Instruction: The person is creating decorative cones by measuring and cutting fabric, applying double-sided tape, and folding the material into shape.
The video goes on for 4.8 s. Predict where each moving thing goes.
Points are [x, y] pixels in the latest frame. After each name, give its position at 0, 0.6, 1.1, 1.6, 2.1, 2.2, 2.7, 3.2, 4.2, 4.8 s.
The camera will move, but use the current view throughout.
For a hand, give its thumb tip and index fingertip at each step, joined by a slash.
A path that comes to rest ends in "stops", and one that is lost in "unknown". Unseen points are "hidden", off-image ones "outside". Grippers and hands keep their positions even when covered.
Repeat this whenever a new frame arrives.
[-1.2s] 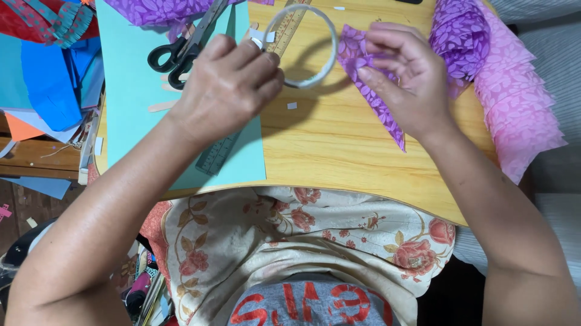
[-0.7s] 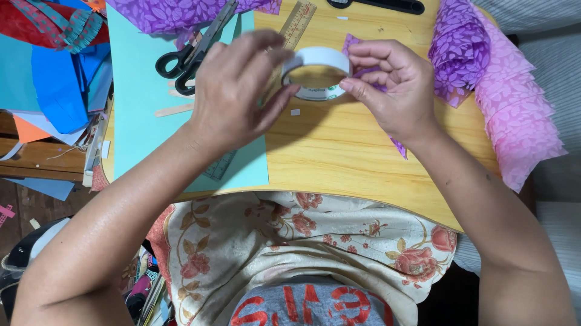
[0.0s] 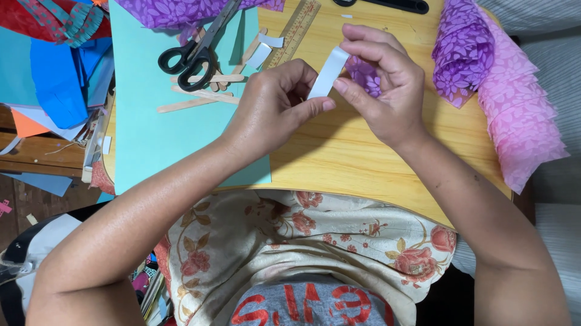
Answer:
white double-sided tape roll: [329, 75] [325, 77] [325, 75] [325, 76] [322, 79] [322, 79] [319, 79] [299, 93] stops
black-handled scissors: [202, 45] [210, 48] [211, 51] [221, 50] [266, 60] [269, 58] [263, 58] [195, 59] [262, 67] [267, 67]
small white tape piece: hidden hidden hidden hidden hidden hidden hidden [272, 12] [333, 62] [331, 62]
left hand: [329, 105]/[315, 101] [190, 69]/[191, 40] [196, 62]/[191, 43] [189, 81]/[211, 54] [226, 75]/[256, 49] [229, 72]/[259, 49] [227, 73]/[247, 48] [168, 83]/[167, 57] [225, 84]/[249, 49] [236, 90]/[252, 57]
right hand: [334, 84]/[343, 48] [327, 73]/[331, 36] [329, 93]/[332, 33] [332, 98]/[334, 33] [328, 101]/[327, 36] [328, 101]/[327, 36] [324, 98]/[324, 32] [274, 77]/[273, 5] [328, 87]/[335, 57] [322, 79]/[331, 57]

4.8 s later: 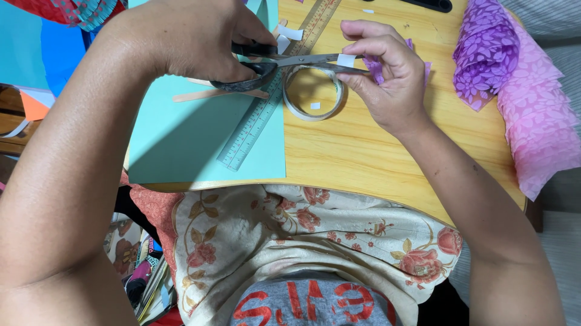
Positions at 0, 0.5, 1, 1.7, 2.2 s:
black-handled scissors: [283, 62] [288, 63] [291, 65] [284, 65] [225, 55]
small white tape piece: [346, 60] [346, 60] [344, 61] [330, 52] [358, 28]
small white tape piece: hidden hidden [342, 73] [328, 91] [375, 96]
left hand: [248, 85]/[265, 52] [248, 84]/[275, 43] [248, 81]/[277, 54] [244, 82]/[263, 47] [212, 71]/[180, 45]
right hand: [336, 77]/[347, 55] [334, 74]/[346, 54] [334, 76]/[343, 56] [322, 96]/[333, 50] [367, 110]/[366, 28]

